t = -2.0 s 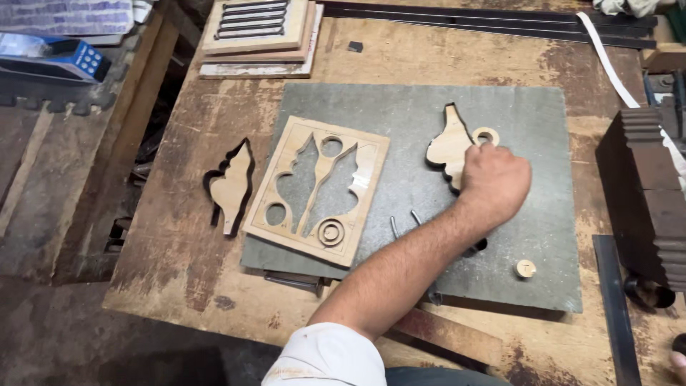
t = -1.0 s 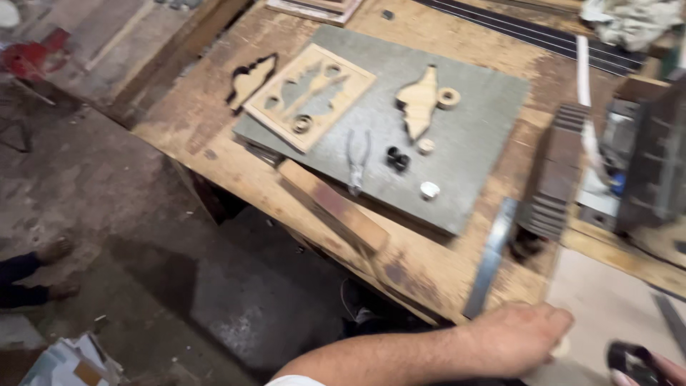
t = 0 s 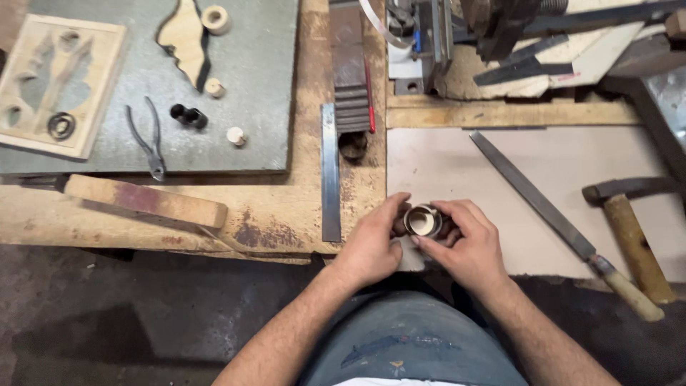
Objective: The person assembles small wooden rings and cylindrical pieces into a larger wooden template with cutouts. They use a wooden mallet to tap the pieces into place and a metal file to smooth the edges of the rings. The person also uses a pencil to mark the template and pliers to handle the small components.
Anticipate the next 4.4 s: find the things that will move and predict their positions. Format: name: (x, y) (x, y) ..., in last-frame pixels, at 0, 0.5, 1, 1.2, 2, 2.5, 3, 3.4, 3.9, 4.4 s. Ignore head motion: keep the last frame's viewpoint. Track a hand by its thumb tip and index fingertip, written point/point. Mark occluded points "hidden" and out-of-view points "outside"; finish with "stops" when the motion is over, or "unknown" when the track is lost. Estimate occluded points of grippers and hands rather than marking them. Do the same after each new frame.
dark steel band ring: (422, 221) (428, 228) (423, 223) (421, 223) (419, 227) (418, 230) (423, 228) (447, 219) (406, 250) (378, 285)
large flat metal file: (557, 222) (557, 222) (557, 222) (557, 222) (557, 222) (557, 222) (557, 222) (557, 222) (557, 222) (545, 232)
left hand: (394, 243)/(404, 194) (414, 225)/(410, 210) (415, 246)/(404, 205) (416, 247)/(407, 210) (416, 247)/(408, 219) (412, 254)/(406, 222) (416, 250)/(412, 219) (436, 243)/(436, 203) (405, 233)/(407, 236) (394, 284)/(394, 282)
right hand: (418, 242)/(431, 206) (425, 248)/(429, 207) (435, 241)/(447, 214) (426, 241)/(433, 209) (427, 234)/(422, 213) (423, 236)/(424, 215) (427, 236)/(428, 216) (452, 238)/(462, 213) (492, 263)/(507, 239) (570, 290)/(582, 258)

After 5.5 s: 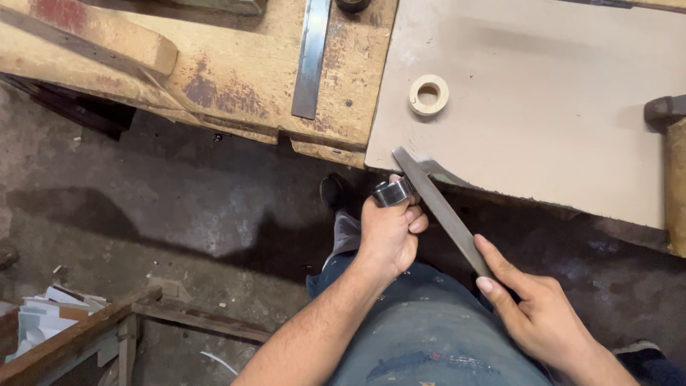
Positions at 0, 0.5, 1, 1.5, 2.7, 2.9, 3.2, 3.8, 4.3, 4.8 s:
dark steel band ring: (392, 192) (392, 194) (392, 196) (398, 196) (398, 199) (397, 199) (395, 196) (385, 182) (433, 112) (436, 105)
large flat metal file: (456, 228) (433, 185) (433, 184) (453, 201) (446, 216) (452, 204) (449, 217) (577, 138) (599, 136) (599, 136)
left hand: (400, 177)/(408, 190) (414, 194)/(409, 191) (414, 193)/(410, 191) (421, 195)/(414, 192) (424, 195)/(418, 196) (421, 196)/(415, 195) (424, 195)/(417, 193) (395, 186)/(394, 172) (414, 126)/(420, 100) (420, 123)/(431, 84)
right hand: (478, 285)/(478, 237) (456, 240)/(451, 199) (454, 239)/(450, 195) (468, 250)/(465, 210) (468, 266)/(465, 217) (464, 251)/(463, 209) (471, 266)/(466, 218) (571, 179)/(599, 121) (444, 138)/(463, 101) (432, 132)/(459, 89)

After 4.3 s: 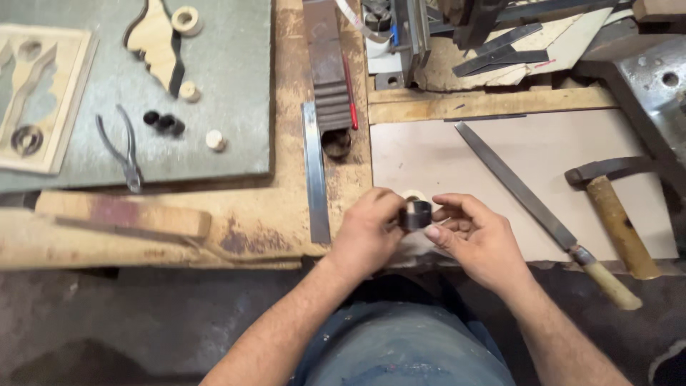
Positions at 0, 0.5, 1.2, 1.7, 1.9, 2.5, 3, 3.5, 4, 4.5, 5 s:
light wooden ring: (413, 198) (413, 198) (414, 213) (412, 215) (411, 216) (411, 216) (416, 205) stops
dark steel band ring: (416, 214) (416, 206) (414, 216) (412, 217) (411, 218) (411, 216) (418, 206) (395, 233) (355, 279) (384, 286) (388, 284)
large flat metal file: (541, 214) (541, 214) (541, 214) (541, 214) (541, 214) (541, 214) (541, 214) (541, 214) (531, 241) (461, 309) (458, 310)
left hand: (404, 226)/(405, 208) (407, 221)/(410, 194) (409, 229)/(404, 203) (406, 230)/(402, 206) (405, 230)/(400, 207) (402, 231)/(393, 209) (410, 227)/(406, 194) (393, 223)/(393, 222) (369, 279)/(369, 274) (398, 282)/(397, 281) (404, 282)/(402, 280)
right hand: (429, 232)/(435, 200) (418, 226)/(430, 193) (416, 226)/(423, 202) (412, 232)/(417, 207) (410, 232)/(415, 207) (409, 235)/(413, 209) (416, 229)/(426, 196) (470, 250)/(486, 221) (549, 292)/(557, 267) (476, 351)/(473, 306) (473, 351)/(465, 301)

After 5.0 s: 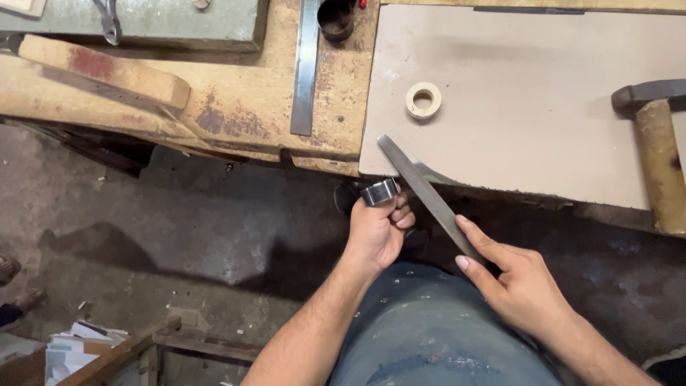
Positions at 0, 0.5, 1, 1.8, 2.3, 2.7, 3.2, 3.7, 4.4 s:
light wooden ring: (422, 100) (422, 100) (422, 100) (422, 100) (422, 100) (422, 100) (422, 100) (430, 120) (217, 83)
dark steel band ring: (379, 192) (376, 194) (374, 194) (376, 189) (373, 195) (376, 194) (365, 111) (344, 134) (103, 103)
large flat metal file: (448, 220) (438, 226) (435, 201) (418, 195) (416, 198) (505, 172) (542, 118) (542, 123) hidden
left hand: (397, 191)/(396, 190) (400, 191)/(394, 190) (398, 187)/(391, 185) (402, 187)/(395, 183) (399, 189)/(393, 184) (394, 196)/(391, 193) (379, 150)/(363, 134) (357, 158)/(339, 140) (122, 122)/(87, 89)
right hand: (459, 265)/(460, 215) (458, 269)/(451, 225) (450, 244)/(443, 201) (444, 242)/(430, 198) (437, 240)/(424, 193) (501, 217)/(514, 166) (522, 149)/(549, 120) (415, 144)/(446, 102) (227, 105)/(232, 67)

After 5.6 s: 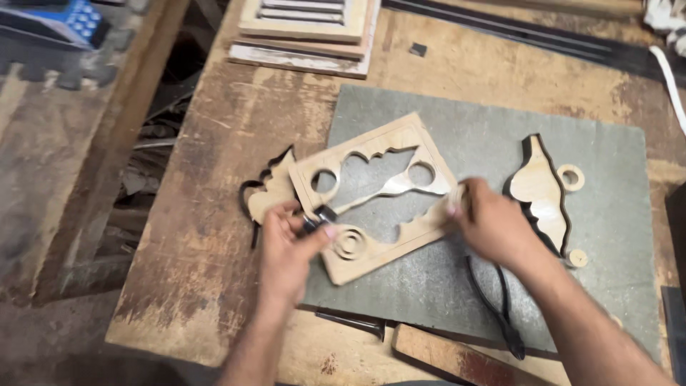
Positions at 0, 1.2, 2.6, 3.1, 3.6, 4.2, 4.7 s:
light wooden ring: (457, 200) (445, 311) stops
dark steel band ring: (317, 220) (412, 254) stops
red-stained wooden mallet block: (472, 365) (472, 365) (548, 348) (495, 304) (481, 308) (500, 301) (484, 307)
wooden template with cutouts: (375, 197) (395, 205) stops
left hand: (331, 227)/(302, 202) (427, 301)/(407, 226) (418, 269)/(402, 220) (412, 268)/(397, 215) (419, 272)/(402, 216) (423, 271)/(409, 224) (419, 270)/(406, 225)
right hand: (447, 207)/(465, 186) (448, 348)/(463, 301) outside/(575, 352) (506, 377)/(528, 313) (502, 379)/(515, 309) (516, 373)/(536, 305) (505, 378)/(523, 310)

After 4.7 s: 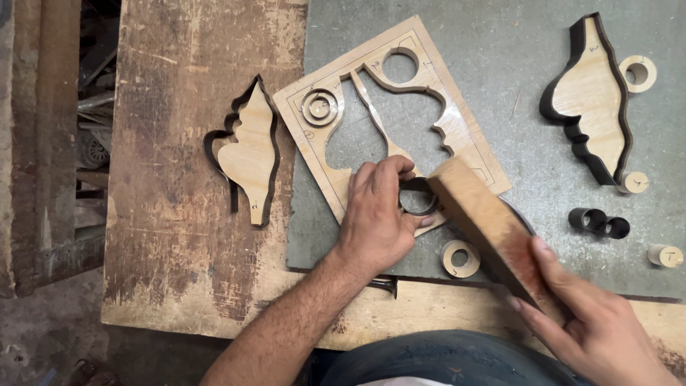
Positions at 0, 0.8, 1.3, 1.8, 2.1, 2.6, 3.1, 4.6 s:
light wooden ring: (460, 258) (460, 258) (460, 258) (447, 236) (439, 221) (424, 187) (425, 189) (421, 197)
red-stained wooden mallet block: (501, 241) (482, 236) (474, 233) (564, 234) (573, 233) (554, 227) (535, 235) (473, 224)
left hand: (429, 216)/(409, 165) (404, 238)/(373, 175) (398, 238)/(367, 177) (461, 264)/(502, 238) (457, 242)/(460, 201) (447, 215)/(429, 167) (439, 209)/(433, 168) (408, 231)/(375, 160)
right hand: (524, 313)/(547, 243) (508, 309)/(521, 236) (509, 306)/(520, 234) (555, 305)/(604, 238) (561, 300)/(610, 240) (553, 300)/(598, 237) (542, 307)/(575, 243) (502, 297)/(510, 227)

